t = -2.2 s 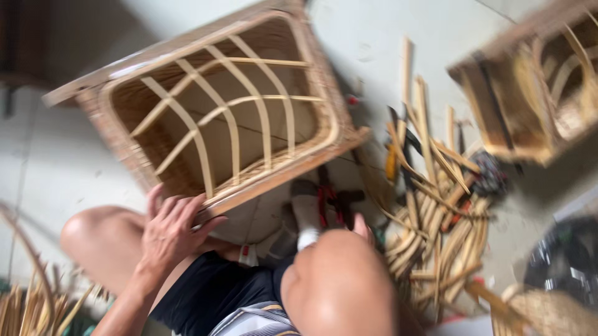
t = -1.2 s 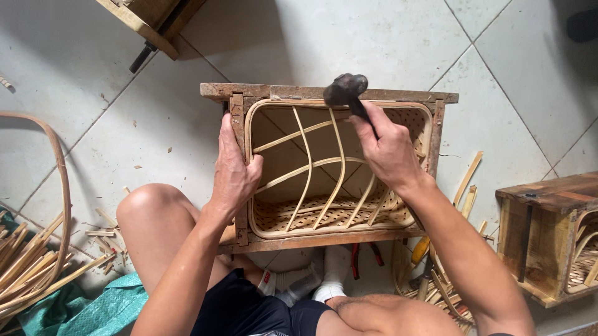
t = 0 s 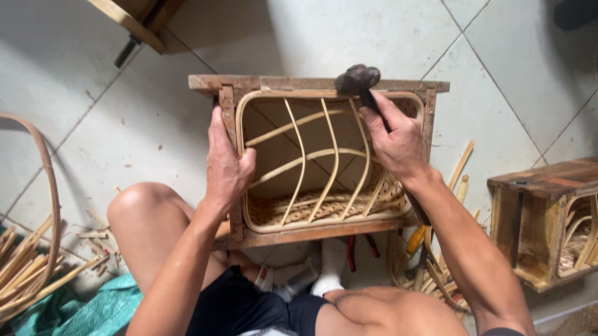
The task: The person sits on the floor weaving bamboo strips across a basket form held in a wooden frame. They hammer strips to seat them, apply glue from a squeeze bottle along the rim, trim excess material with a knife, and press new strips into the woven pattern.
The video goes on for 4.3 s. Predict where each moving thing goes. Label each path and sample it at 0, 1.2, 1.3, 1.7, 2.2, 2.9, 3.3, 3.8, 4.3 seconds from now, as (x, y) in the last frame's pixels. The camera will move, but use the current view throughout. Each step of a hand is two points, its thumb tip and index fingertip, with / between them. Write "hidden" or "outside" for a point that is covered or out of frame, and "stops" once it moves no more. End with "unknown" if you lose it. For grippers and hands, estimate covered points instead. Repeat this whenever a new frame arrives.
wooden frame holding a woven basket: (325, 161) (335, 150) (333, 148) (329, 145) (322, 149) (316, 151) stops
dark ball-peen hammer: (370, 103) (287, 84) (279, 90) (267, 104) (256, 202) (411, 100) (385, 93) (381, 90) (455, 91)
left hand: (246, 148)/(213, 105) (252, 145)/(218, 103) (253, 144)/(218, 101) (260, 146)/(218, 101) (214, 203)/(212, 187) (259, 237)/(265, 212) (260, 237)/(266, 212) (260, 236)/(266, 211) (259, 237)/(270, 220)
right hand: (367, 111)/(369, 89) (283, 96)/(276, 70) (276, 98)/(269, 71) (262, 117)/(253, 91) (263, 215)/(253, 185) (412, 103)/(408, 90) (385, 99)/(383, 79) (378, 100)/(376, 81) (444, 94)/(431, 89)

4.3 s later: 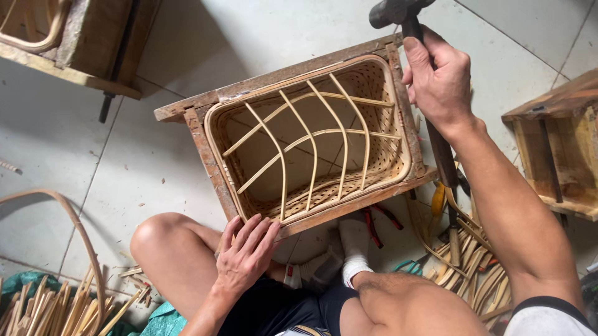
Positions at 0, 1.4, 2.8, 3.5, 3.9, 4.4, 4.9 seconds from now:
wooden frame holding a woven basket: (304, 140) (307, 146) (299, 141) (306, 145) (276, 103) (288, 106) (291, 103)
dark ball-peen hammer: (414, 39) (431, 257) (374, 218) (382, 218) (380, 125) (407, 120) (408, 160)
left hand: (273, 239)/(276, 220) (276, 239)/(286, 217) (279, 237)/(295, 211) (212, 110)/(200, 95) (187, 136)/(168, 137) (231, 190)/(224, 193) (231, 183)/(222, 162)
right hand: (404, 46)/(393, 46) (412, 268)/(417, 265) (379, 232)/(381, 211) (367, 224)/(368, 216) (362, 129)/(359, 130) (393, 117)/(393, 118) (402, 157)/(399, 158)

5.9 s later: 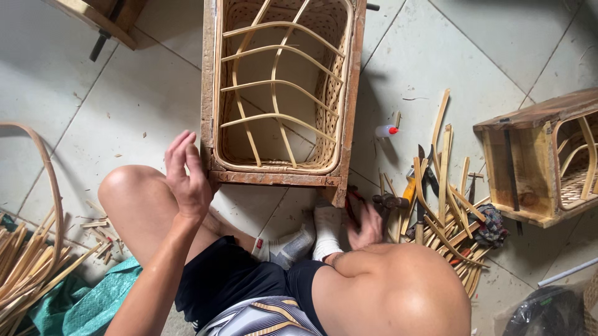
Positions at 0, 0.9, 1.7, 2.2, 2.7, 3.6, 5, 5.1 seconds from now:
wooden frame holding a woven basket: (282, 82) (293, 79) (304, 104) (279, 102) (283, 113) (285, 120) (277, 117) (279, 118)
red and black pliers: (353, 205) hidden (421, 195) (461, 134) (269, 89) (254, 86) (224, 83) (226, 84)
left hand: (197, 150)/(198, 137) (267, 184)/(260, 161) (248, 50)/(243, 9) (201, 43)/(185, 37) (204, 139)/(178, 148) (252, 57)/(240, 39) (227, 39)/(229, 29) (228, 38)/(230, 30)
right hand: (353, 212)/(367, 195) (355, 213)/(374, 201) (400, 216)/(402, 201) (445, 180)/(439, 154) (296, 118)/(281, 115) (291, 119)/(281, 123) (262, 115)/(252, 117) (264, 113)/(256, 120)

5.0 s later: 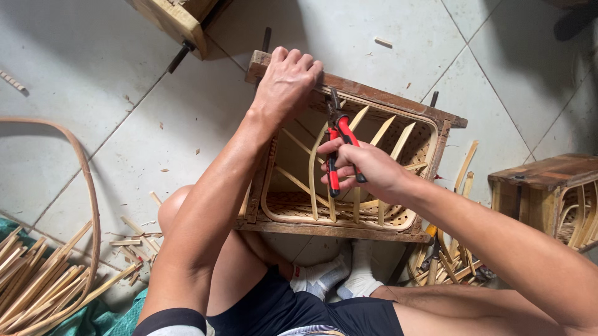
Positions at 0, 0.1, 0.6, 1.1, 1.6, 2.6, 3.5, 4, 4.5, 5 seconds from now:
wooden frame holding a woven basket: (346, 157) (347, 158) (340, 162) (334, 162) (326, 163) (328, 145) (319, 145) (335, 150) (337, 152) (340, 154)
red and black pliers: (340, 138) (340, 138) (396, 177) (440, 167) (436, 162) hidden (381, 245) stops
small glue bottle with red cap: (437, 176) (437, 176) (437, 176) (437, 176) (437, 176) (437, 176) (452, 176) (391, 112) (430, 84) (396, 107)
left hand: (312, 74)/(316, 66) (312, 74)/(317, 67) (314, 93)/(314, 69) (400, 69)/(367, 87) (419, 78)/(385, 109) (242, 179)/(230, 163) (219, 162)/(219, 172) (274, 93)/(254, 75) (294, 94)/(273, 68) (291, 100)/(292, 64)
right hand: (341, 158)/(322, 153) (341, 156)/(325, 157) (391, 199)/(369, 181) (426, 187)/(403, 173) (412, 178)/(407, 182) (378, 233)/(382, 226) (429, 158)/(432, 156) (374, 129)/(381, 99) (413, 101)/(425, 74) (377, 125)/(388, 95)

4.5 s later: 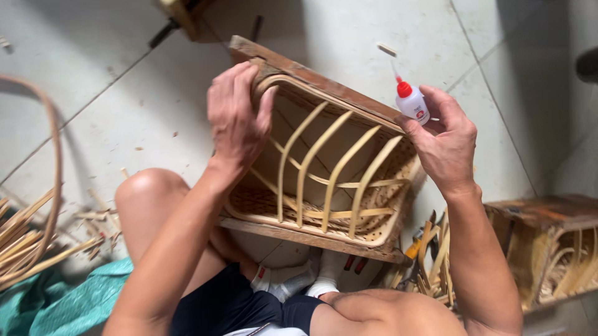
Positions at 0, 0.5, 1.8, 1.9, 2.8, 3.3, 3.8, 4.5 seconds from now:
small glue bottle with red cap: (411, 104) (373, 124) (340, 100) (348, 102) (376, 120) (398, 130) (405, 134) (426, 145)
left hand: (279, 94)/(258, 64) (277, 100)/(278, 63) (267, 91)/(230, 28) (266, 91)/(230, 28) (259, 92)/(230, 28) (255, 90)/(230, 28) (253, 91)/(229, 34) (241, 94)/(225, 37)
right hand: (401, 119)/(418, 92) (362, 138)/(376, 109) (346, 117)/(354, 90) (351, 120)/(361, 92) (374, 135)/(385, 110) (389, 142)/(402, 118) (396, 146)/(407, 122) (410, 153)/(421, 134)

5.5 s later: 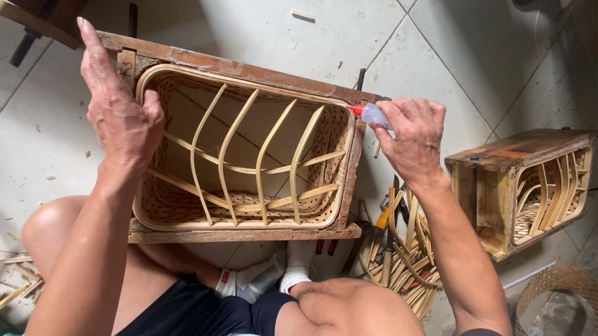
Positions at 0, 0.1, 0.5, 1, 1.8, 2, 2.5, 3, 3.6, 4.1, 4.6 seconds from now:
wooden frame holding a woven basket: (245, 147) (244, 149) (240, 150) (238, 148) (242, 140) (241, 138) (243, 137) (242, 134) (247, 143) stops
small glue bottle with red cap: (373, 114) (378, 117) (369, 169) (355, 176) (355, 194) (353, 201) (350, 214) (346, 231) (351, 242) (347, 238) (332, 237)
left hand: (136, 94)/(75, 26) (135, 93)/(76, 24) (133, 94)/(77, 21) (126, 184)/(97, 156) (136, 203)/(112, 170) (136, 202)/(123, 173) (135, 198)/(129, 174) (135, 196)/(128, 173) (260, 242)/(263, 237) (281, 222)/(283, 232) (268, 219)/(275, 230)
right hand: (370, 123)/(378, 105) (375, 125)/(384, 108) (367, 178)/(365, 174) (358, 177)/(352, 181) (360, 194)/(350, 197) (357, 203)/(348, 207) (356, 215)/(345, 217) (352, 231)/(342, 235) (347, 250)/(359, 231) (348, 247)/(352, 226) (334, 245)/(337, 226)

